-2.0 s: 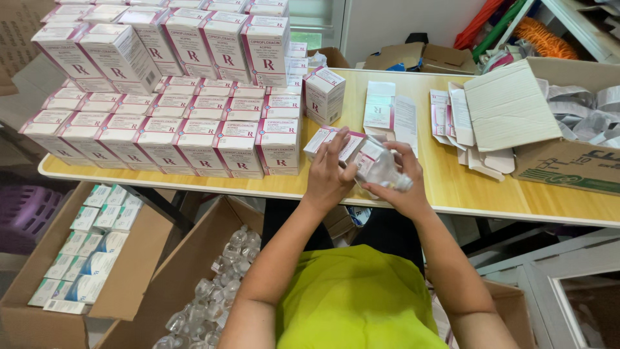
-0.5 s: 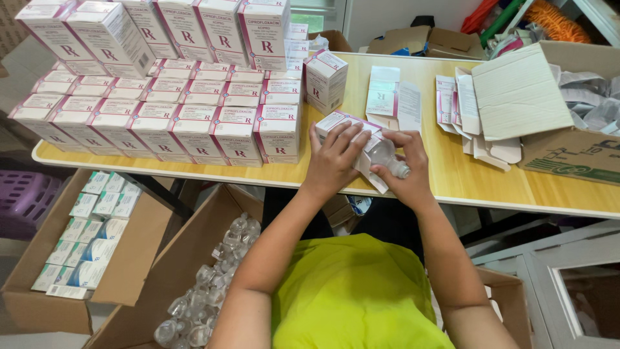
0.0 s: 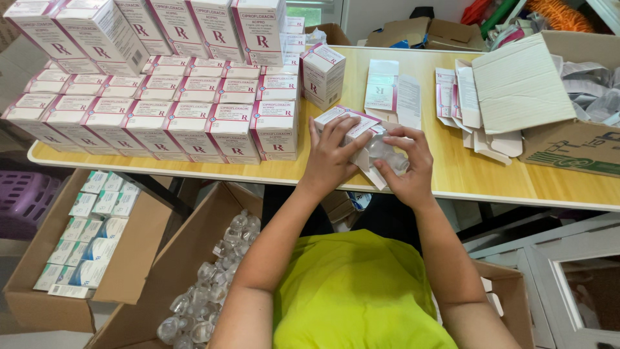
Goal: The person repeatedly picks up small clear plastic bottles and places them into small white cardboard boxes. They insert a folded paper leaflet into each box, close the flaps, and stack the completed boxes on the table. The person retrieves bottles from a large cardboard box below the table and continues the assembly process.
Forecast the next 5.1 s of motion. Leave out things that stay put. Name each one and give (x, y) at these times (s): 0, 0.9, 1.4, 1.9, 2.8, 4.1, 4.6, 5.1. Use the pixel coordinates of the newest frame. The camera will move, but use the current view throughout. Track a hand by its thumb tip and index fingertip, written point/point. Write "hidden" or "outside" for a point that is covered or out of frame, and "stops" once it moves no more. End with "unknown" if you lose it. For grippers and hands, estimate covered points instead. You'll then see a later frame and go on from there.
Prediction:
white and pink medicine box: (347, 131) (355, 136) (366, 144) (368, 144) (372, 140) (365, 154) stops
clear plastic bottle: (385, 152) (377, 154) (372, 154) (371, 153) hidden (370, 157) (368, 148) (369, 150)
left hand: (363, 162)/(370, 133) (361, 163)/(363, 136) (360, 162)/(353, 137) (362, 167)/(357, 140) (371, 167)/(362, 110) (365, 175)/(351, 136) (366, 172)/(346, 132) (364, 171)/(353, 136)
right hand: (374, 160)/(387, 139) (366, 155)/(370, 143) (381, 173)/(366, 159) (385, 180)/(375, 163) (395, 128)/(378, 115) (398, 166)/(378, 147) (420, 169)/(382, 156) (406, 194)/(370, 177)

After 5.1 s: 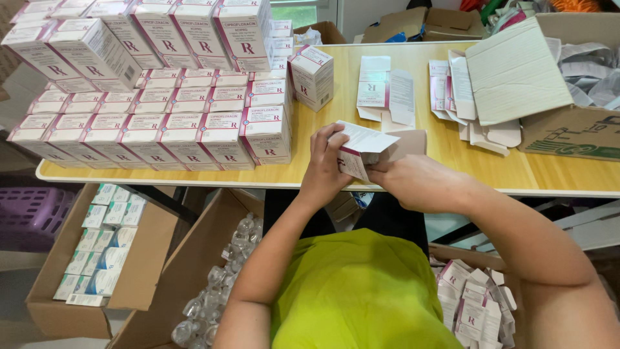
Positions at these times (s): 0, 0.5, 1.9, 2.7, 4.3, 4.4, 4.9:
white and pink medicine box: (362, 151) (360, 149) (338, 129) (336, 130) (170, 59) (159, 62) (160, 65)
white and pink medicine box: (312, 77) (312, 77) (312, 77) (312, 77) (141, 55) (143, 55) (122, 68)
left hand: (360, 170)/(346, 135) (359, 168)/(344, 128) (355, 134)/(332, 120) (356, 147)/(324, 114) (165, 66)/(121, 26) (164, 82)/(125, 32) (146, 70)/(126, 26)
right hand: (402, 191)/(366, 176) (398, 186)/(367, 166) (357, 102)/(344, 98) (354, 144)/(337, 122) (212, 36)/(206, 8) (191, 43)/(189, 16) (200, 71)/(186, 38)

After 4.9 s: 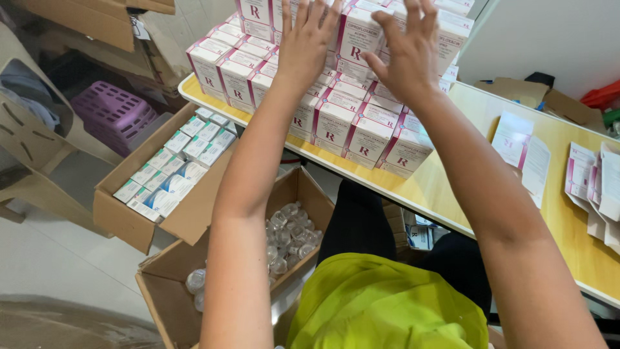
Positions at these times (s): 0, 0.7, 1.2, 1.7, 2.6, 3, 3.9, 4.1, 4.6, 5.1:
white and pink medicine box: (362, 39) (367, 38) (379, 29) (371, 34) stops
white and pink medicine box: (315, 27) (331, 21) stops
white and pink medicine box: (520, 152) (520, 152) (520, 152) (520, 152) (538, 134) (547, 131) (557, 165) (556, 165) (548, 164) (524, 155)
left hand: (325, 37)/outside (398, 32)/(409, 13) (402, 39)/outside (514, 157)/(549, 124) (549, 163)/(510, 106) (537, 145)/(518, 90) (550, 162)/(555, 123) (553, 158)/(555, 109) (546, 147)/(561, 114) (517, 125)/(522, 127)
right hand: (373, 57)/(383, 24) (422, 52)/(463, 8) (433, 54)/(477, 5) (534, 179)/(534, 152) (548, 147)/(574, 118) (575, 140)/(605, 116) (617, 117)/(611, 115) (597, 133)/(597, 129) (571, 158)/(578, 131) (568, 147)/(568, 131)

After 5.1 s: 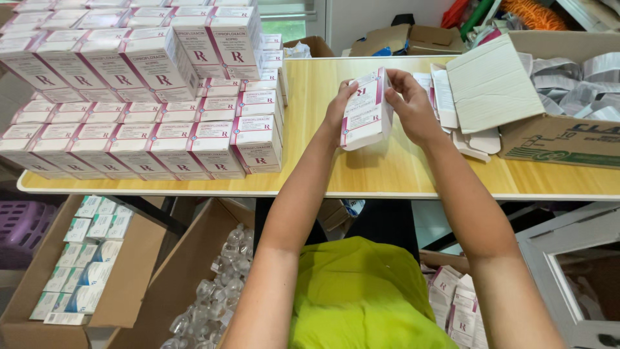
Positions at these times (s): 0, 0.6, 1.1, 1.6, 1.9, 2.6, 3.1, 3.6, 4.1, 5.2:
white and pink medicine box: (367, 110) (369, 112) (372, 107) hidden hidden hidden hidden hidden hidden (412, 71)
clear plastic bottle: hidden hidden hidden hidden hidden hidden hidden (195, 311) (194, 322) (322, 151)
clear plastic bottle: hidden hidden hidden hidden hidden hidden (211, 272) (210, 278) (186, 304) (416, 114)
left hand: (355, 84)/(361, 84) (352, 93)/(375, 101) (345, 78)/(333, 71) (295, 234)/(299, 234) (217, 229)/(212, 231) (214, 279)/(207, 281) (221, 272)/(217, 267) (193, 298)/(191, 297) (183, 337)/(193, 308) (338, 160)/(308, 141)
right hand: (387, 91)/(385, 76) (379, 145)/(380, 81) (379, 132)/(394, 90) unknown

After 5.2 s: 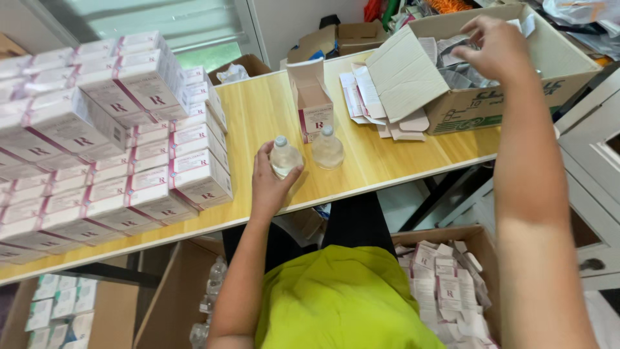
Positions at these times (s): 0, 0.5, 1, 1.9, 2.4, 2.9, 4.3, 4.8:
white and pink medicine box: (313, 109) (313, 109) (313, 109) (313, 109) (313, 109) (313, 109) (313, 109) (363, 83)
clear plastic bottle: (285, 158) (297, 143) (336, 134) (338, 142) (336, 148) (341, 144) (396, 143) (409, 56)
folded paper leaflet: hidden (480, 71) (551, 114) (416, 84) (341, 155) (341, 154) (384, 148) (397, 62)
left hand: (299, 169)/(272, 145) (308, 154)/(286, 128) (345, 154)/(328, 108) (340, 158)/(325, 112) (337, 171)/(322, 118) (339, 168)/(320, 119) (356, 117)/(344, 80) (372, 98)/(362, 57)
right hand: (456, 56)/(464, 41) (476, 81)/(472, 75) (592, 97)/(598, 105) (446, 85)/(452, 82) (359, 150)/(355, 139) (342, 167)/(359, 141) (383, 160)/(405, 128) (406, 67)/(409, 49)

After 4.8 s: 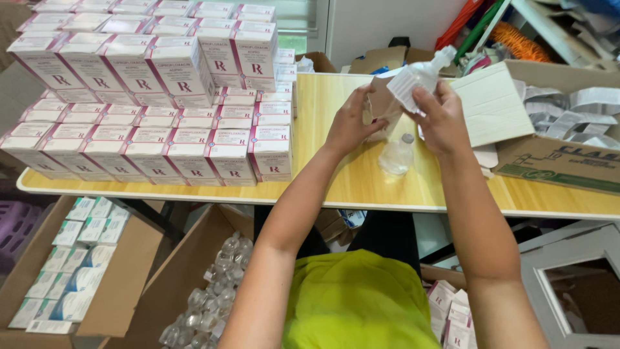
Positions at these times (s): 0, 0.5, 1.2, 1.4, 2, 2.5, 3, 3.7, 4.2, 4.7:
white and pink medicine box: (384, 109) (382, 113) (384, 108) (382, 106) (388, 113) (393, 119) (388, 126) (389, 126) (388, 127) (381, 113)
clear plastic bottle: (418, 80) (393, 99) (402, 99) (397, 103) (398, 104) (396, 118) hidden hidden hidden (382, 107)
folded paper leaflet: (407, 87) (386, 108) (388, 98) (388, 107) hidden hidden hidden hidden hidden hidden
left hand: (385, 122)/(372, 87) (388, 132)/(371, 97) (393, 133)/(370, 101) (394, 130)/(369, 103) (397, 131)/(376, 97) (397, 137)/(381, 102) (392, 141)/(381, 107) (392, 143)/(383, 108) (392, 143)/(381, 108) (379, 124)/(357, 98)
right hand: (417, 91)/(416, 74) (385, 120)/(404, 82) (389, 119)/(401, 82) (389, 124)/(397, 85) (392, 129)/(397, 88) (397, 132)/(389, 110) (398, 138)/(385, 123) (401, 141)/(383, 127) (404, 142)/(384, 143) (404, 112)/(393, 100)

